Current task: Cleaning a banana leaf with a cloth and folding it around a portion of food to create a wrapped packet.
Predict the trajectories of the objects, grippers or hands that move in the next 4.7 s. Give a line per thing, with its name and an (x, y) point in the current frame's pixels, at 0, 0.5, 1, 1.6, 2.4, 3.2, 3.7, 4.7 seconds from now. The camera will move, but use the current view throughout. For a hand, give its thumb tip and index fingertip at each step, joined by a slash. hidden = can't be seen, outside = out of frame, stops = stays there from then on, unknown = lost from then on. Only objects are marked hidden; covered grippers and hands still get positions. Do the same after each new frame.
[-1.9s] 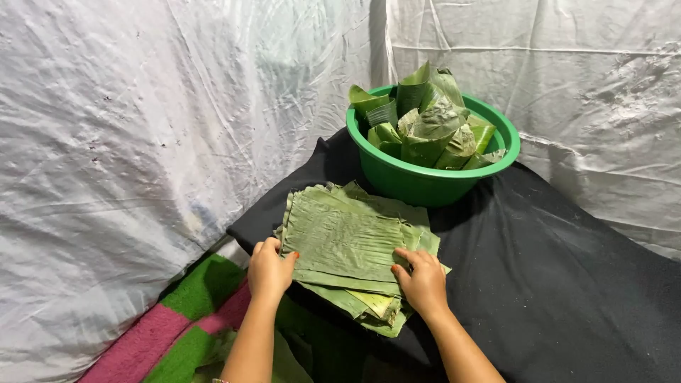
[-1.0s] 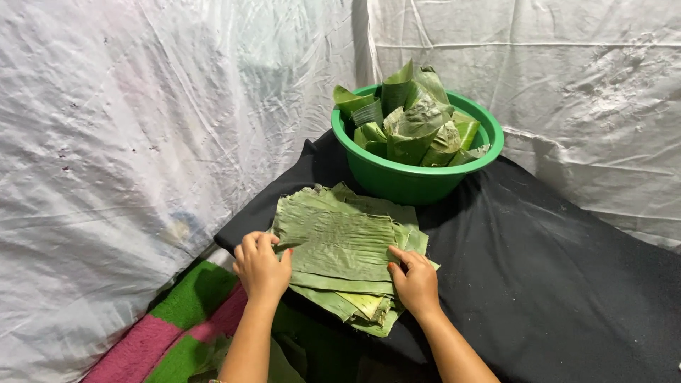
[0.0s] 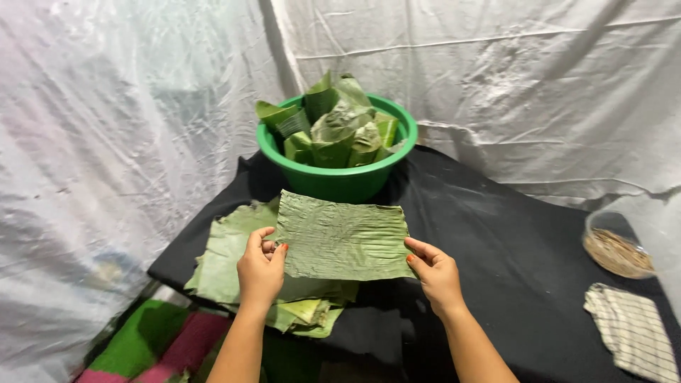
rectangular banana leaf piece: (343, 239) (439, 238) (510, 252) (503, 265) (510, 263) stops
white checkered cloth: (632, 331) (632, 331) (632, 331) (632, 331) (632, 323) (510, 253) (504, 260) (475, 253)
left hand: (282, 248)/(272, 233) (375, 235)/(369, 220) (438, 244)/(439, 227) (440, 266)/(442, 252) (455, 269)/(447, 243) (457, 273)/(446, 247) (448, 272)/(442, 247) (450, 272)/(442, 246)
right hand: (408, 256)/(408, 236) (503, 263)/(508, 246) (577, 283)/(583, 265) (561, 298)/(556, 284) (602, 325)/(623, 304) (501, 268)/(506, 242) (486, 270)/(488, 247) (462, 264)/(464, 244)

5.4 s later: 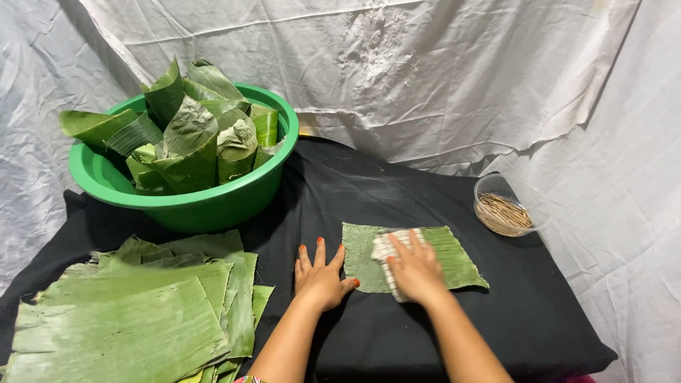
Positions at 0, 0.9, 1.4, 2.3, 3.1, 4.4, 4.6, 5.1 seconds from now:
white checkered cloth: (399, 259) (431, 252) (372, 251) (424, 250) (411, 251) (417, 252) (437, 251) (375, 250)
right hand: (390, 259)/(390, 239) (418, 257)/(422, 234) (353, 261)/(357, 235) (403, 253)/(415, 228) (395, 264)/(400, 236) (400, 262)/(406, 236) (421, 260)/(429, 235) (356, 258)/(364, 231)

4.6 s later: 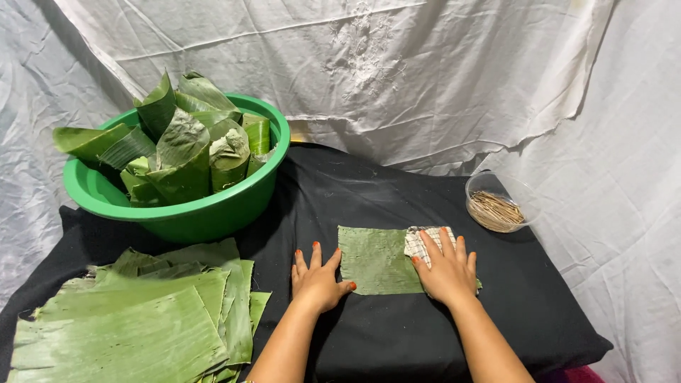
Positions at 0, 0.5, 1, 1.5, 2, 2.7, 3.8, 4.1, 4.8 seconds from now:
white checkered cloth: (432, 250) (371, 251) (424, 247) (418, 240) (408, 262) (404, 257) (366, 243) (400, 254) (361, 254)
right hand: (417, 259)/(424, 234) (352, 260)/(359, 233) (407, 252)/(414, 228) (410, 243)/(422, 218) (455, 260)/(451, 241) stops

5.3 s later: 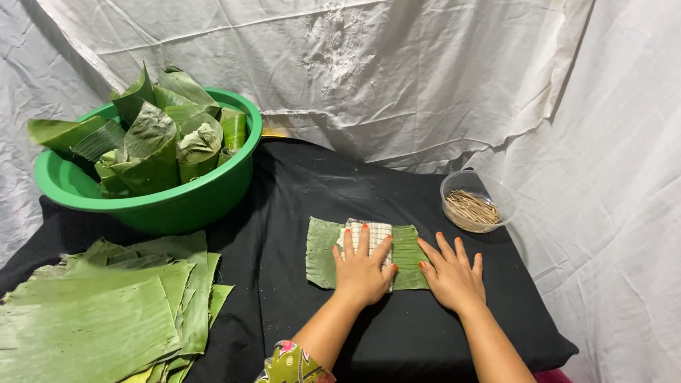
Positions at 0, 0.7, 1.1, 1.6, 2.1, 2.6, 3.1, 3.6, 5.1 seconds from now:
white checkered cloth: (366, 250) (334, 247) (367, 251) (325, 249) (371, 252) (334, 252) (278, 226) (267, 245) (267, 245)
left hand: (394, 265)/(388, 241) (367, 255)/(357, 234) (403, 269)/(391, 239) (358, 262)/(346, 233) (412, 270)/(395, 238) (366, 266)/(359, 238) (282, 241)/(297, 218) (316, 285)/(310, 260) (318, 274)/(314, 277)
right hand: (422, 261)/(420, 241) (422, 262)/(419, 242) (423, 263)/(421, 241) (422, 262)/(421, 242) (424, 263)/(420, 241) (422, 262)/(420, 241) (420, 262)/(419, 241) (422, 264)/(419, 244) (411, 284)/(409, 254)

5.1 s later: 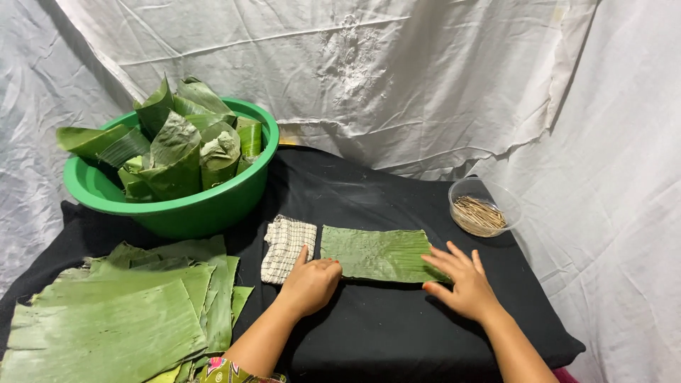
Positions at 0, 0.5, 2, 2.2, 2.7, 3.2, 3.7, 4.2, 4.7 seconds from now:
white checkered cloth: (288, 249) (288, 249) (288, 249) (288, 249) (286, 241) (354, 251) (372, 252) (396, 255) (364, 255)
left hand: (334, 276)/(330, 279) (327, 272)/(329, 275) (325, 246)/(326, 237) (313, 253)/(313, 238) (297, 236)/(301, 221) (366, 252)/(356, 231) (402, 262)/(395, 238) (411, 259)/(408, 240) (385, 258)/(369, 237)
right hand: (424, 285)/(422, 257) (448, 277)/(440, 269) (436, 245)/(441, 226) (432, 247)/(433, 231) (412, 253)/(429, 230) (411, 252)/(430, 230) (425, 248)/(428, 227) stops

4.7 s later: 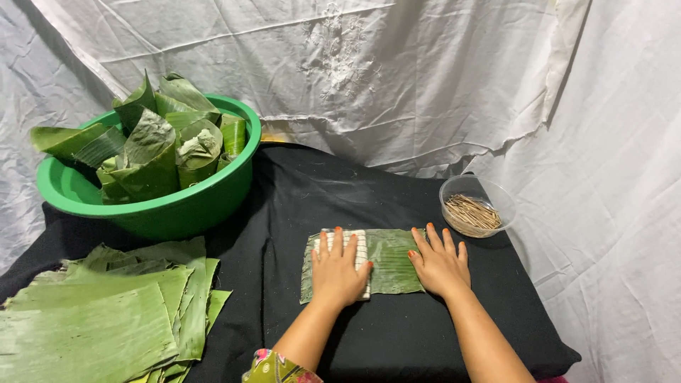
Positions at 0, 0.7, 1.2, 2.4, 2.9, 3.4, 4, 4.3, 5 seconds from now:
white checkered cloth: (343, 260) (379, 263) (336, 260) (348, 261) (346, 260) (361, 259) (324, 253) (346, 251) (352, 266)
left hand: (369, 261)/(354, 238) (407, 266)/(394, 242) (361, 258)/(349, 239) (375, 263)/(362, 240) (376, 260)/(359, 237) (390, 264)/(381, 240) (331, 254)/(336, 233) (361, 253)/(359, 231) (312, 271)/(307, 245)

